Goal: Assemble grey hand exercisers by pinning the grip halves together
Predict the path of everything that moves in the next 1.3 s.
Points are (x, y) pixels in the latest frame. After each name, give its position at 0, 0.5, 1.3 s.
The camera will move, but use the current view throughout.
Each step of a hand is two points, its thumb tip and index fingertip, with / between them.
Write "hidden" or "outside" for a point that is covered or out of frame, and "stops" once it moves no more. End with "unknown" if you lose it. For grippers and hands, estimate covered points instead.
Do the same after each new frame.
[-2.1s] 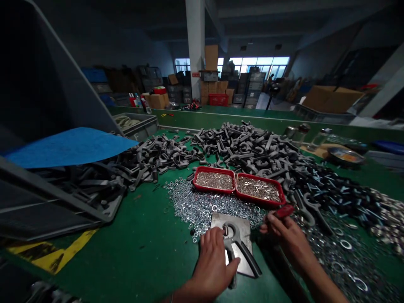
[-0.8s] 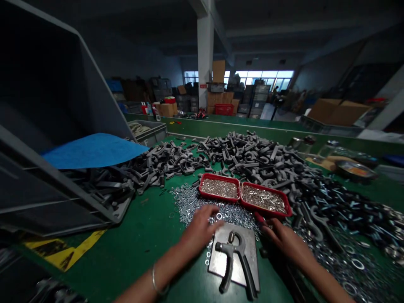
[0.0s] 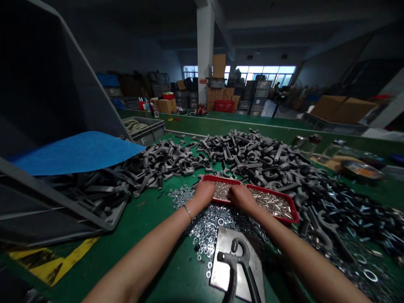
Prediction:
left hand: (216, 193)/(213, 187) (217, 192)/(214, 186) (226, 244)/(226, 250)
right hand: (227, 194)/(228, 189) (235, 157)/(235, 158) (243, 260)/(241, 263)

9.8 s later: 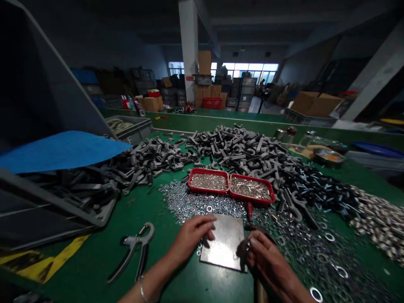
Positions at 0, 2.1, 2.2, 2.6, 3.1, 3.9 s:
metal spring with adjusting screw: (247, 246) (256, 265) (260, 267) (246, 268) (242, 285) (222, 242)
short grey and black grip half: hidden (120, 136) (117, 136) (220, 261) outside (229, 259)
left hand: (213, 221)/(214, 218) (130, 140)/(128, 134) (121, 137)/(117, 130) (224, 272)/(223, 250) (236, 295)/(235, 298) (229, 245)/(226, 236)
right hand: (252, 241)/(251, 243) (261, 271)/(260, 264) (261, 271)/(260, 264) (246, 276)/(243, 265) (253, 295)/(246, 286) (237, 252)/(231, 258)

